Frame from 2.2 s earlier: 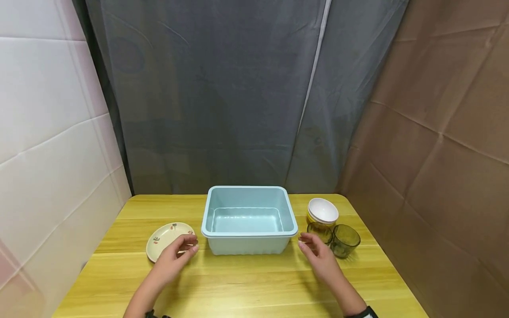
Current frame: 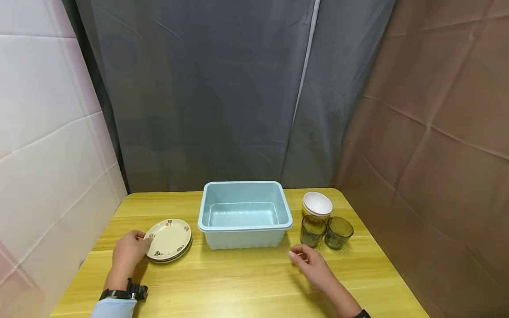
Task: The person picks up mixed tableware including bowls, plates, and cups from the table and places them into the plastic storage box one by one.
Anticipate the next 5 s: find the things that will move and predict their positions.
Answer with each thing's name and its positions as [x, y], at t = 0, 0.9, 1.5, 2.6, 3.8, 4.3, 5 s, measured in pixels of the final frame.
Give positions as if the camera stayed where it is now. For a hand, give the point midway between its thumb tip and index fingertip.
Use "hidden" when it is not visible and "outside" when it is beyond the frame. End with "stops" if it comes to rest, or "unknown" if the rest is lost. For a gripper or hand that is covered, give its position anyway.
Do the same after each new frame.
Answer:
cream plate with small flower prints: [168, 238] [160, 240] [159, 242] [183, 251] [223, 250] [235, 250] [245, 250]
left hand: [152, 239] [144, 238] [148, 240] [172, 239] [212, 236] [223, 236] [231, 239]
right hand: [296, 253] [297, 254] [296, 252] [289, 249] [273, 243] stops

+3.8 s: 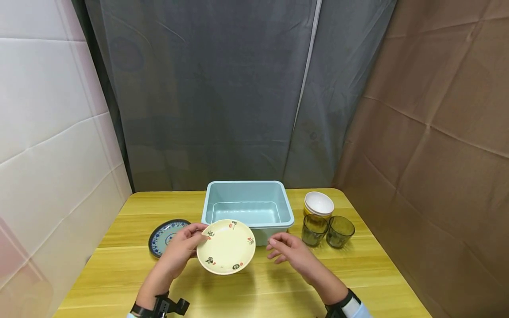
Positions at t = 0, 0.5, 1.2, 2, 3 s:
cream plate with small flower prints: [226, 246] [238, 246] [247, 247] [249, 248] [255, 231]
left hand: [215, 233] [226, 233] [234, 236] [234, 234] [196, 234]
right hand: [275, 241] [271, 235] [272, 239] [273, 239] [279, 224]

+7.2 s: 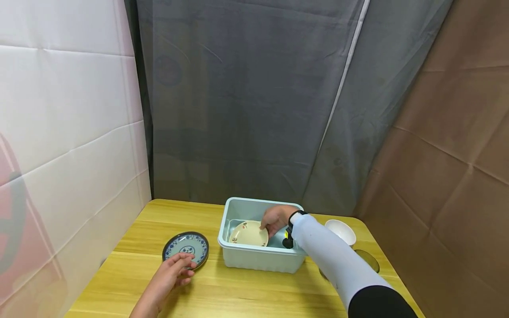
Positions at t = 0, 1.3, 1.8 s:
right hand: [266, 231] [268, 232] [271, 218]

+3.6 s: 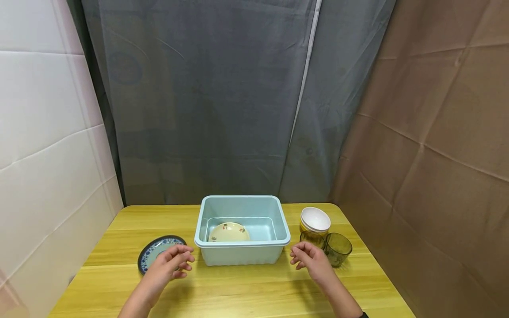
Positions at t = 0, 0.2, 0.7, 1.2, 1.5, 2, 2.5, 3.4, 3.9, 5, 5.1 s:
blue floral plate with dark rim: [160, 249] [160, 249] [160, 249] [160, 249] [160, 249] [166, 256] [168, 256] [167, 256] [163, 257] [157, 252] [156, 252]
left hand: [197, 252] [197, 252] [197, 254] [170, 249] [150, 252] [148, 258] [147, 259] [144, 259] [139, 256] [134, 246] [134, 246]
right hand: [298, 250] [298, 252] [296, 253] [295, 257] [294, 258] [295, 260] [295, 262] [295, 264] [295, 265] [303, 258] [303, 257]

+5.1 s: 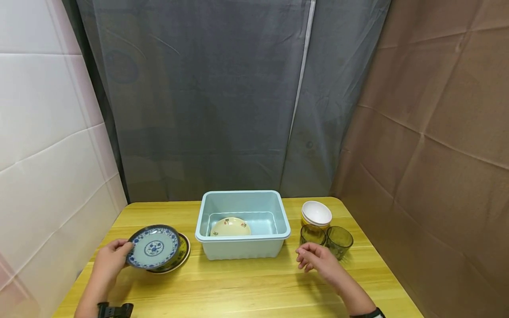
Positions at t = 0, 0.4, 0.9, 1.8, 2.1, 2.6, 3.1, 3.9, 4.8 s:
blue floral plate with dark rim: [154, 247] [153, 245] [164, 241] [208, 247] [221, 247] [236, 248] [243, 248] [245, 248] [256, 225]
left hand: [137, 242] [139, 238] [154, 235] [199, 235] [211, 235] [224, 237] [230, 238] [229, 237] [190, 237]
right hand: [303, 251] [303, 247] [300, 243] [272, 243] [266, 243] [266, 240] [268, 240] [270, 240] [278, 217]

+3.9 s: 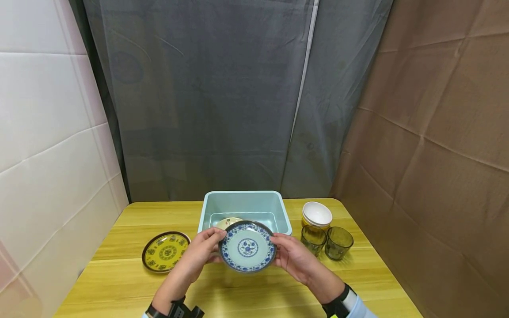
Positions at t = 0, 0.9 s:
blue floral plate with dark rim: [247, 246] [258, 224]
left hand: [232, 236] [193, 236]
right hand: [272, 239] [280, 217]

